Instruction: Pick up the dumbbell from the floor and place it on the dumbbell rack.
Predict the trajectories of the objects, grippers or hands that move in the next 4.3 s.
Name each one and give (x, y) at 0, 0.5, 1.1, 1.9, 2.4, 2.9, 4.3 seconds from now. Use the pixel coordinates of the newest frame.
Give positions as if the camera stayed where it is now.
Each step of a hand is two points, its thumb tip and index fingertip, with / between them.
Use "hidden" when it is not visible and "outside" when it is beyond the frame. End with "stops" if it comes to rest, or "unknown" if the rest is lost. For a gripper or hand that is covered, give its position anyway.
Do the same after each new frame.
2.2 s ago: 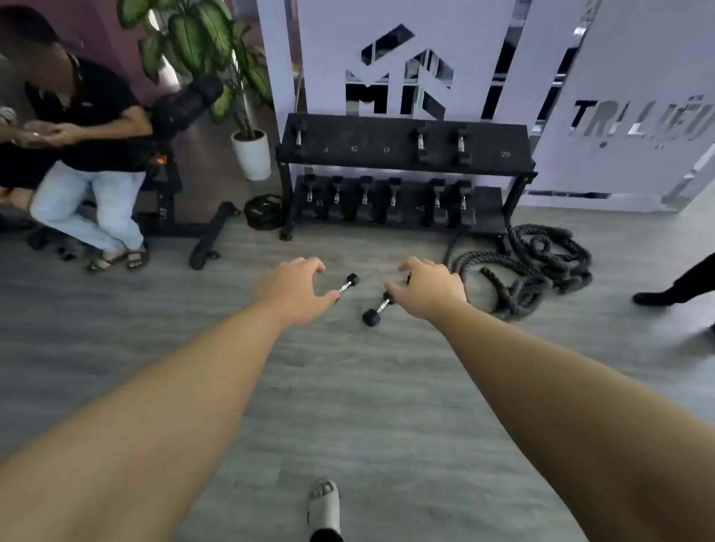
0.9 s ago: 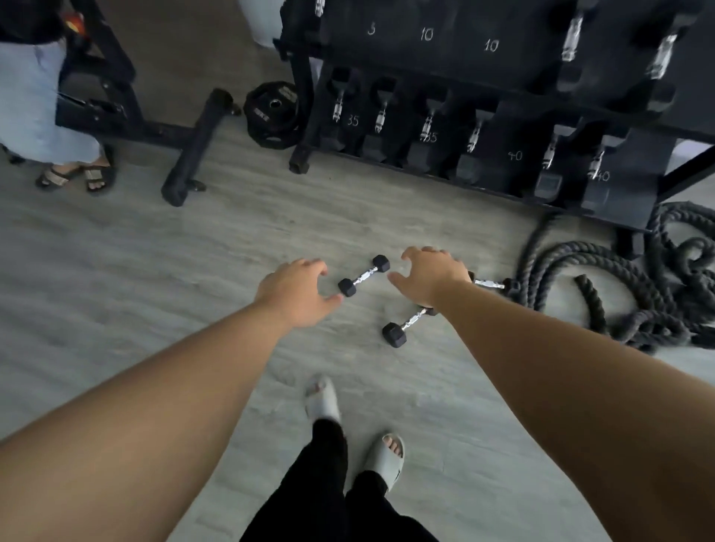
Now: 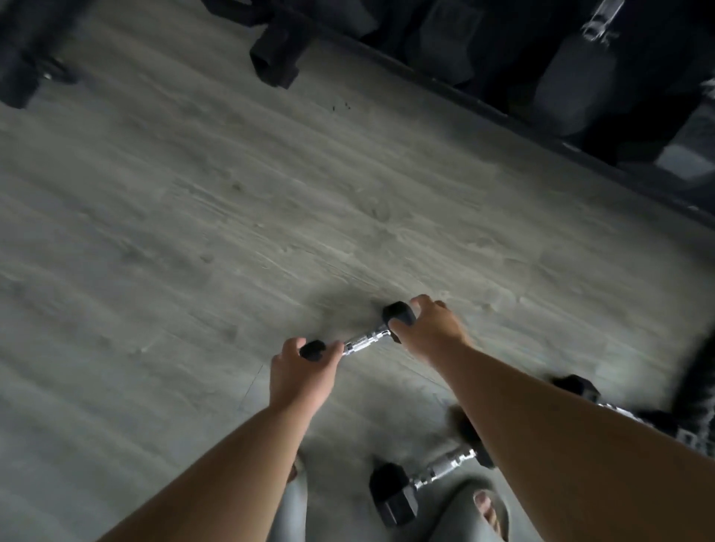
small black hex dumbbell: (361, 341) (356, 347) (401, 242) hidden hidden outside outside
left hand: (341, 342)/(315, 343) (332, 345)/(314, 347) (357, 167)/(319, 135) unknown
right hand: (393, 319)/(410, 301) (380, 319)/(395, 303) (475, 228)/(490, 235) unknown

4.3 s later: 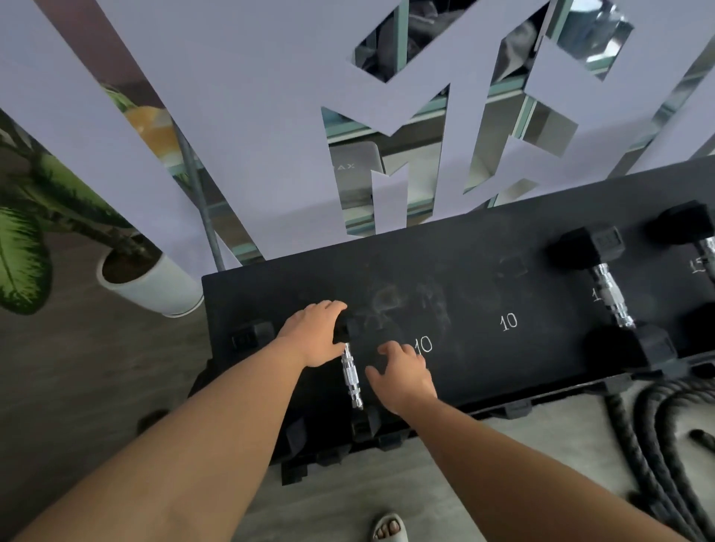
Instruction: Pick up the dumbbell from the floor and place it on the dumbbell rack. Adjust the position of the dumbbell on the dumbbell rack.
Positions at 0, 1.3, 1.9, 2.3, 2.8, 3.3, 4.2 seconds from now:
medium black hex dumbbell: (257, 339) (257, 339) (257, 339) (257, 339) (257, 339) (271, 392) (267, 384)

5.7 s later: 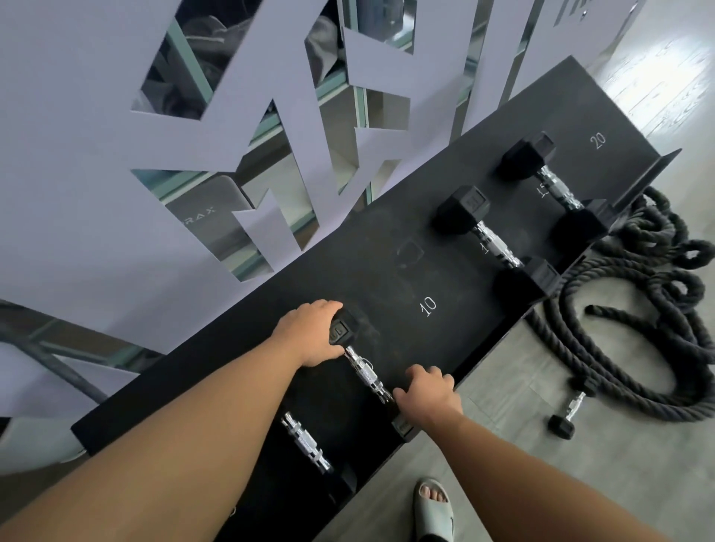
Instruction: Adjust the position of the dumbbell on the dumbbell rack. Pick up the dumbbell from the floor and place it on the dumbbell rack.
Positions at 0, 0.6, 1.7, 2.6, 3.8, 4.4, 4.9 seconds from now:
left hand: (346, 347)/(339, 300) (108, 254)/(81, 219) unknown
right hand: (396, 388)/(408, 379) (342, 163)/(351, 144) unknown

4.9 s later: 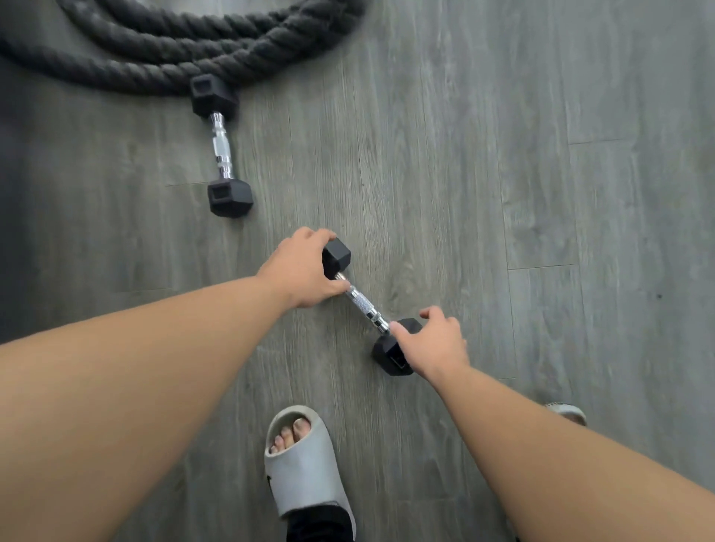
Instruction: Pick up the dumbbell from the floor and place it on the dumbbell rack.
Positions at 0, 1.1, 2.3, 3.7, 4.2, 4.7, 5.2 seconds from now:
medium black hex dumbbell: (365, 306) outside hidden hidden hidden hidden hidden
left hand: (350, 283)/(334, 238) outside unknown
right hand: (393, 321)/(422, 311) outside/(135, 210) unknown

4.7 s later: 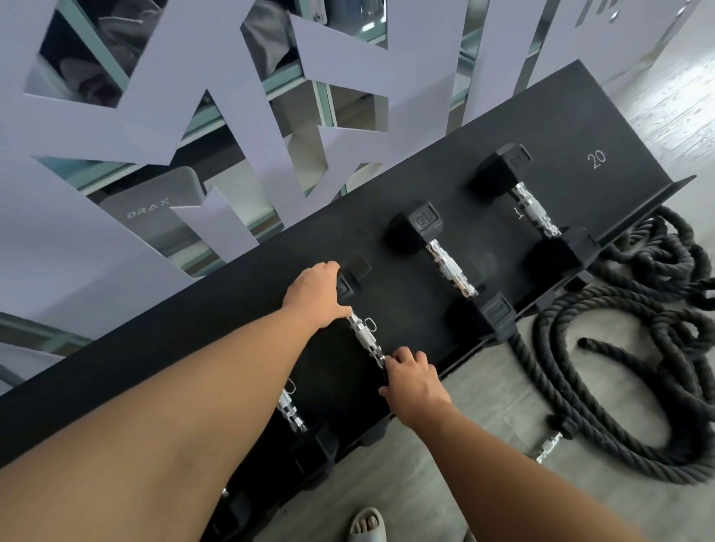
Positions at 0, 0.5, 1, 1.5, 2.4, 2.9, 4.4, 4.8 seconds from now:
small black hex dumbbell: (549, 448) (549, 448) (549, 448) (549, 448) (549, 448) (549, 448) (556, 490) outside
right hand: (381, 387)/(388, 362) (479, 301)/(490, 283) outside outside outside (625, 431)/(614, 417) (582, 474)/(570, 444) outside

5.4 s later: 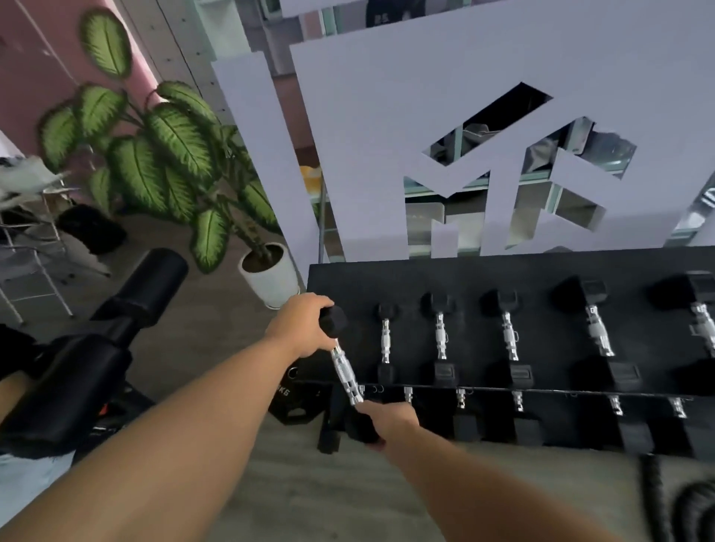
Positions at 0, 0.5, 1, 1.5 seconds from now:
small black hex dumbbell: (345, 374) (322, 329) (324, 330) (326, 336)
left hand: (338, 345)/(334, 313) (321, 308)/(324, 291) (326, 312)/(334, 295) (330, 318)/(337, 300)
right hand: (350, 411)/(363, 417) (320, 359)/(331, 368) (324, 355)/(337, 367) (332, 367)/(344, 370)

